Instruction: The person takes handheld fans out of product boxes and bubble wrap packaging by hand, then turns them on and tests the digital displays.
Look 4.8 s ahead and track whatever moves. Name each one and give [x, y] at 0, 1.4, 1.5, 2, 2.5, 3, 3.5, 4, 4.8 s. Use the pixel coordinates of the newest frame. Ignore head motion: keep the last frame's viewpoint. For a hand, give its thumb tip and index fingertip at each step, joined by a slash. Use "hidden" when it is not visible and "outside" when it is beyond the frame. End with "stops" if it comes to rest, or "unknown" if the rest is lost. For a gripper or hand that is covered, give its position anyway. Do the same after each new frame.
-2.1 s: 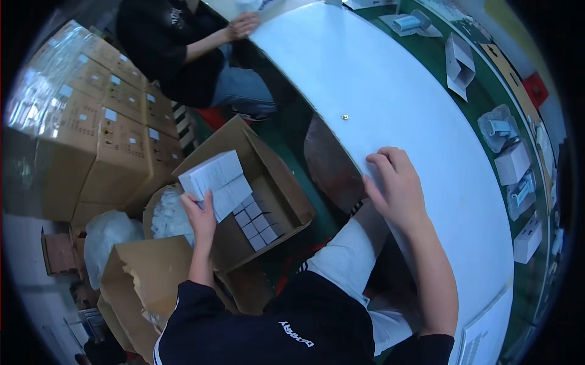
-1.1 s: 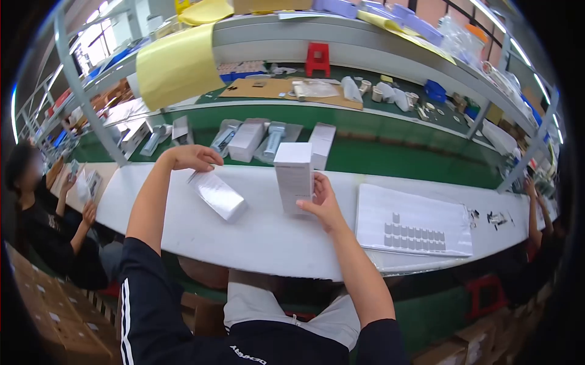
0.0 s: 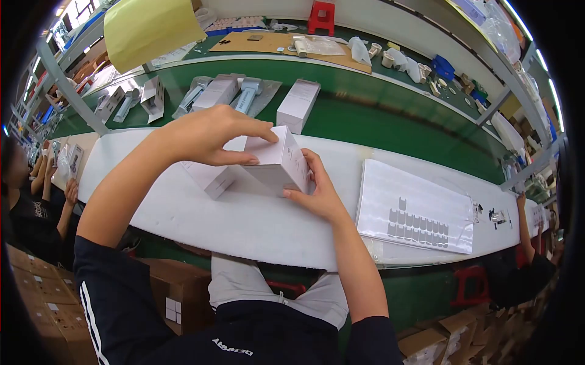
white product box: [279, 162] [287, 166] [284, 164] [252, 156] [248, 151] [286, 169] [267, 148] [274, 174] [274, 174]
left hand: [252, 163]/[273, 141] [259, 168]/[285, 135] [248, 167]/[280, 132] [215, 147]/[252, 118] [188, 131]/[198, 119] [230, 180]/[235, 162] [215, 185]/[226, 173] [230, 179]/[247, 172] [213, 178]/[228, 164]
right hand: [286, 195]/[299, 151] [287, 196]/[306, 148] [282, 194]/[304, 147] [262, 193]/[282, 140] [259, 189]/[277, 138] [288, 197]/[280, 151] [236, 167]/[226, 92] [223, 194]/[195, 136] [263, 208]/[259, 158]

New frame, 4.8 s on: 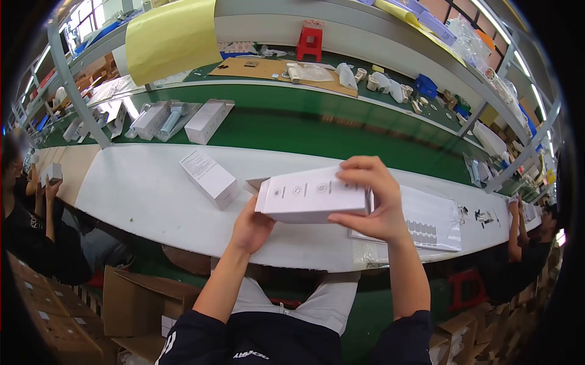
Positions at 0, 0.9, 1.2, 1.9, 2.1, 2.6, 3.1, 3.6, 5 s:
white product box: [313, 195] [319, 213] [315, 213] [335, 202] [337, 204] [345, 190] [345, 190] [341, 181] [359, 193]
light blue handheld fan: hidden hidden hidden [276, 155] [270, 152] [274, 187] [278, 196] [292, 179] [301, 187]
clear bubble wrap sleeve: hidden hidden [259, 207] [272, 152] [267, 149] [274, 182] [281, 192] [295, 179] [302, 186]
small clear bag of blue accessories: hidden hidden hidden [273, 230] [273, 230] [273, 230] [283, 242] [318, 208] hidden
left hand: [259, 199]/[272, 186] [282, 233]/[286, 209] [267, 209]/[268, 204] [253, 125]/[247, 132] [260, 115]/[252, 118] [291, 150]/[279, 148] [300, 178]/[301, 159] [316, 213]/[316, 201] [295, 195]/[292, 173]
right hand: [331, 218]/[337, 180] [340, 229]/[356, 199] [342, 228]/[359, 200] [346, 223]/[364, 205] [347, 228]/[363, 207] [283, 254]/[288, 230] [296, 246]/[294, 240] [340, 211]/[353, 190] [358, 219]/[376, 193]

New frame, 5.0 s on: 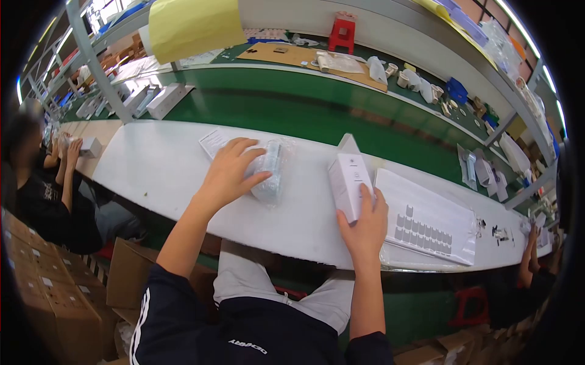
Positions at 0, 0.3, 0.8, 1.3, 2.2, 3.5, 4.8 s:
white product box: [216, 146] [216, 146] [216, 146] [216, 146] [216, 146] [228, 166] [283, 214]
light blue handheld fan: [269, 169] [273, 162] [277, 192] [280, 200] [302, 210] [314, 190] [310, 191]
clear bubble wrap sleeve: [271, 167] [276, 160] [290, 194] [293, 200] [312, 214] [277, 176] [277, 176]
left hand: [267, 177]/[266, 153] [283, 204]/[283, 177] [238, 180]/[250, 164] [235, 175]/[251, 169] [257, 174]/[266, 168] [231, 158]/[225, 146] [244, 213]/[251, 181]
right hand: [341, 214]/[366, 187] [327, 212]/[349, 185] [312, 214]/[327, 191] [325, 222]/[325, 213] [314, 237]/[324, 221] [299, 220]/[314, 197] [298, 243]/[312, 206]

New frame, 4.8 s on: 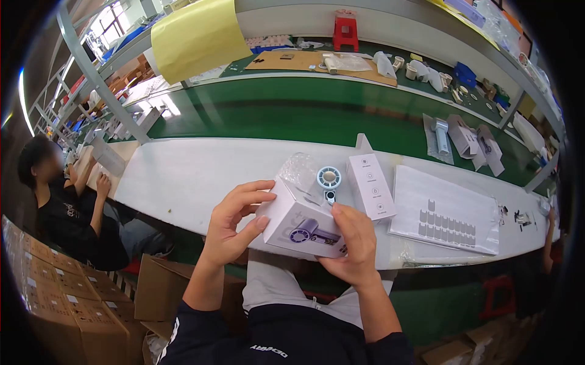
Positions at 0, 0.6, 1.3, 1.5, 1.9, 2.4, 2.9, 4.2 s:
white product box: [303, 222] [315, 235] [290, 240] [285, 249] [282, 262] [283, 264] [288, 265] [278, 268]
left hand: [265, 223]/[270, 192] [269, 288]/[277, 196] [277, 265]/[292, 213] [265, 269]/[292, 225] [263, 280]/[299, 240] [258, 289]/[305, 257] [258, 295]/[307, 263] [256, 290]/[289, 251]
right hand: [321, 248]/[332, 211] [326, 268]/[352, 219] [333, 252]/[338, 203] [309, 256]/[300, 216] [314, 277]/[300, 233] [318, 290]/[308, 246] [319, 291]/[314, 254] [303, 289]/[297, 240]

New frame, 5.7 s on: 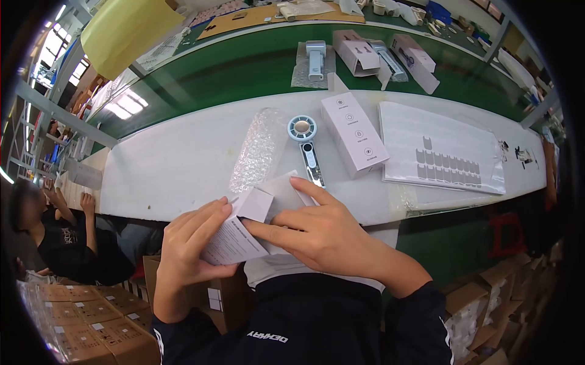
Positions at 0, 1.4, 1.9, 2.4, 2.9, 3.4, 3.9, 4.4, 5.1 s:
white product box: [236, 230] [210, 189] [209, 188] [208, 207] [191, 211] [166, 178] [175, 176] stops
light blue handheld fan: hidden [216, 164] [224, 170] [200, 181] [213, 172] [300, 109] [274, 144] [215, 163] [255, 205]
clear bubble wrap sleeve: hidden [225, 157] [237, 166] [223, 174] [242, 159] [315, 109] [283, 144] [213, 168] [206, 173]
left hand: [230, 254]/[229, 207] [219, 203]/[207, 170] [213, 206]/[202, 186] [199, 222]/[198, 202] [200, 229]/[181, 203] [168, 166]/[156, 151] [228, 184]/[206, 120] [177, 121]/[183, 111] [143, 100]/[145, 118]
right hand: [281, 242]/[265, 229] [219, 171]/[217, 142] [219, 193]/[220, 159] [199, 193]/[200, 155] [228, 148]/[240, 122] [379, 98]/[359, 86] [339, 154]/[320, 136] [254, 190]/[239, 171] [279, 195]/[257, 195]

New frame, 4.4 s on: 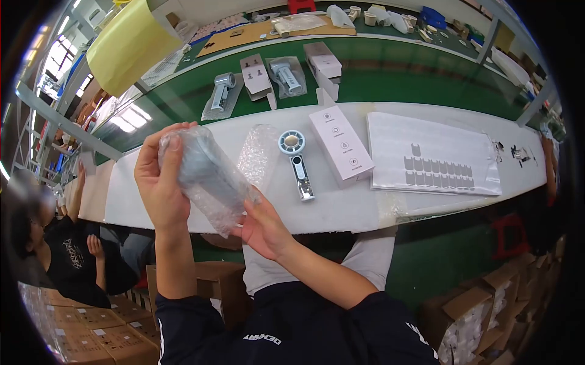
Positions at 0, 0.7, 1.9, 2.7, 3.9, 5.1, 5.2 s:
light blue handheld fan: [297, 163] [297, 163] [298, 162] [311, 159] [309, 163] stops
light blue handheld fan: [208, 175] [242, 211] [245, 162] [251, 164] [263, 169] stops
clear bubble wrap sleeve: [210, 181] [204, 185] [219, 169] stops
left hand: [174, 140]/[180, 131] [146, 124]/[149, 137] [255, 170]/[252, 152] [256, 178]/[255, 161] [270, 186]/[263, 162] [274, 187]/[267, 163] [275, 188]/[267, 163]
right hand: [244, 199]/[232, 183] [267, 204]/[248, 204] [291, 199]/[295, 166] [307, 175]/[307, 155] [304, 180]/[308, 158] stops

